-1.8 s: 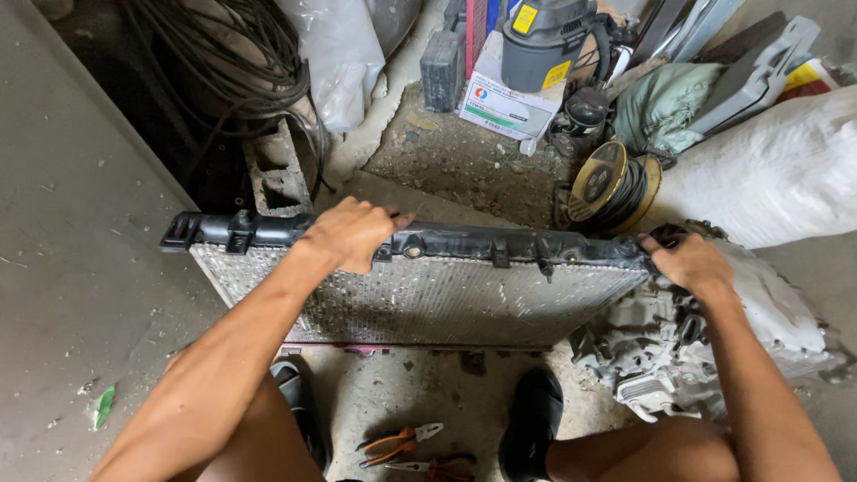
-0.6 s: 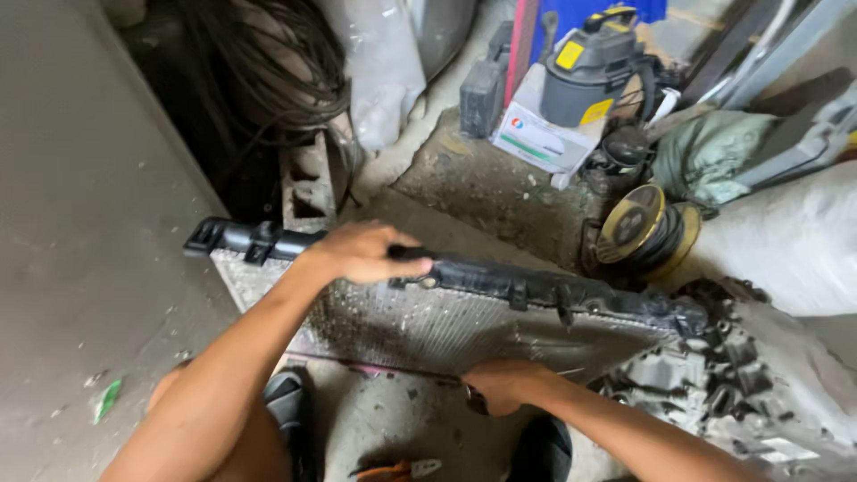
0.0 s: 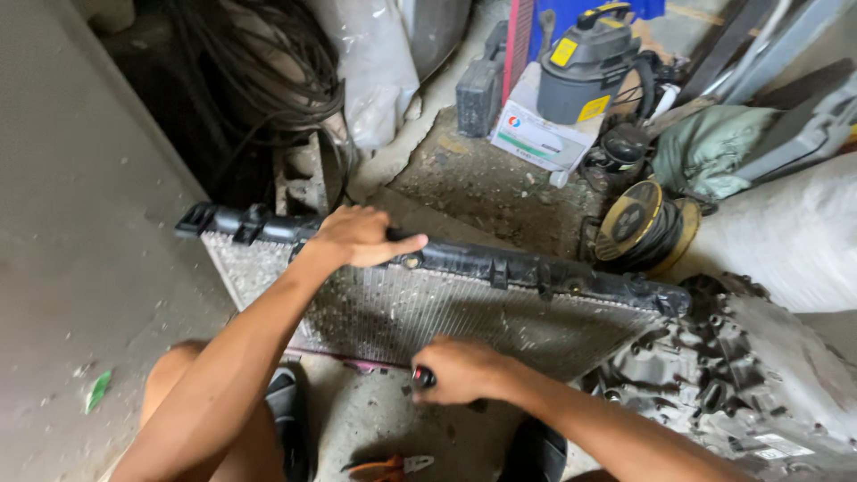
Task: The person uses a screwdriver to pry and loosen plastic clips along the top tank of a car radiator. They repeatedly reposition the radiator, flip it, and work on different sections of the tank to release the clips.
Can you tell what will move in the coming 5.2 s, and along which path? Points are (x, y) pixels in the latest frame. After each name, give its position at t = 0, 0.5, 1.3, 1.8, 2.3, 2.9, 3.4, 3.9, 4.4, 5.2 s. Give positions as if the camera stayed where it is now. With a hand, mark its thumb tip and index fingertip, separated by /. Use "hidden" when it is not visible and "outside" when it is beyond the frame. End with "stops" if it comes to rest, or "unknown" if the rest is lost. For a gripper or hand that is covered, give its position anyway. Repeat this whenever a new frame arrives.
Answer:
black and red screwdriver: (431, 380) (479, 376) (471, 389) (469, 386) (471, 334) (488, 235) (475, 230) (464, 225) (430, 228) (443, 213)
left hand: (425, 246)/(381, 240) (433, 242)/(385, 239) (427, 240)/(384, 237) (427, 241)/(381, 238) (431, 240)/(384, 243) (435, 245)/(394, 243) (434, 247)/(398, 250) (416, 236)/(386, 250) (415, 234)/(380, 240) (417, 228)/(385, 234)
right hand: (418, 403)/(426, 380) (443, 384)/(464, 362) (469, 410)/(466, 389) (467, 406)/(467, 387) (439, 330)/(472, 340) (533, 158)/(524, 195) (501, 158)/(496, 190) (474, 158)/(466, 191) (441, 181)/(428, 228) (492, 139)/(477, 164)

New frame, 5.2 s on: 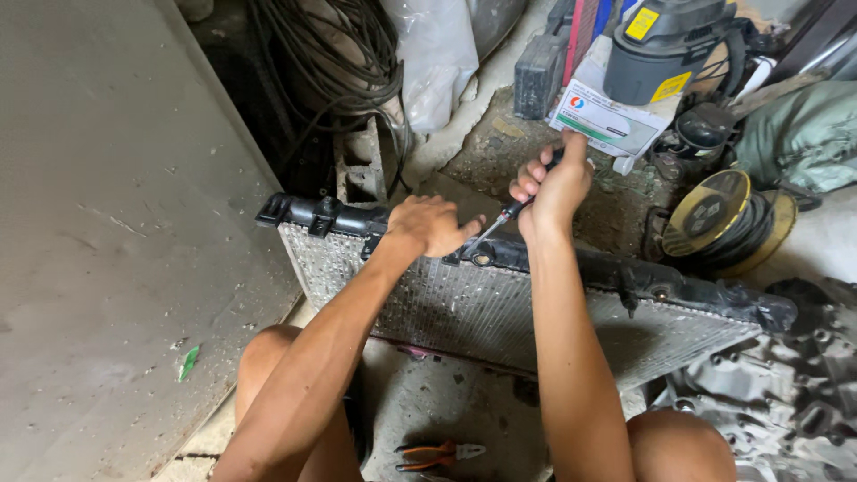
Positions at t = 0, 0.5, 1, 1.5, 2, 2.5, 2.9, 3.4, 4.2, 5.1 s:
black and red screwdriver: (514, 206) (492, 209) (495, 214) (494, 217) (495, 202) (477, 207) (482, 198) (460, 212) (522, 218) (570, 224)
left hand: (484, 220)/(447, 224) (482, 226)/(446, 224) (484, 222)/(456, 215) (484, 221)/(447, 228) (481, 223)/(452, 217) (485, 222)/(457, 226) (479, 223)/(466, 224) (460, 223)/(460, 224) (459, 225)/(449, 238) (526, 242)/(467, 240)
right hand: (575, 128)/(555, 155) (516, 130)/(505, 166) (535, 130)/(519, 167) (528, 142)/(519, 176) (493, 143)/(485, 179) (464, 121)/(469, 164) (483, 123)/(466, 155) (461, 127)/(464, 170) (574, 126)/(553, 184) (604, 149)/(582, 193)

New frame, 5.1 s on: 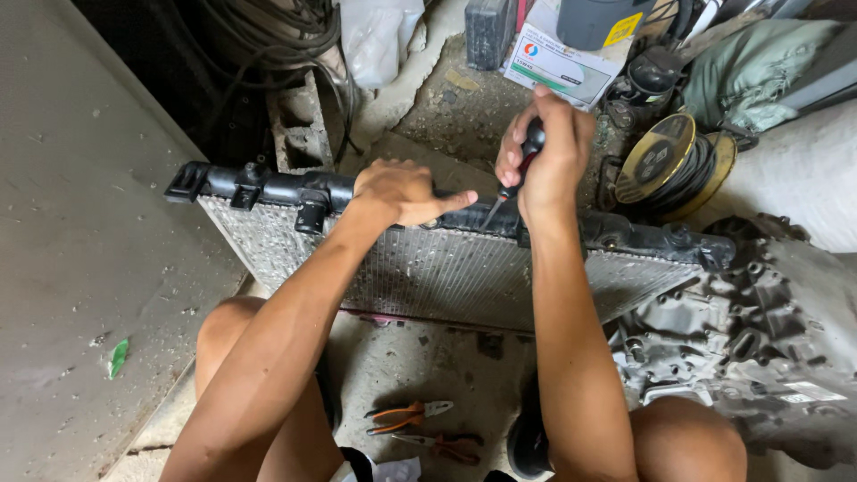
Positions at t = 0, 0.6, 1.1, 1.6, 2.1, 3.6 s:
black and red screwdriver: (514, 174) (515, 181) (534, 180) (469, 320) (441, 379) (467, 398)
left hand: (477, 198)/(418, 201) (476, 199)/(414, 199) (475, 193)/(419, 198) (471, 197)/(425, 224) (467, 197)/(421, 202) (463, 264)/(473, 246)
right hand: (548, 89)/(527, 140) (547, 91)/(526, 139) (586, 81)/(556, 139) (350, 382)/(371, 368) (412, 388)/(412, 370) (512, 202)/(531, 239)

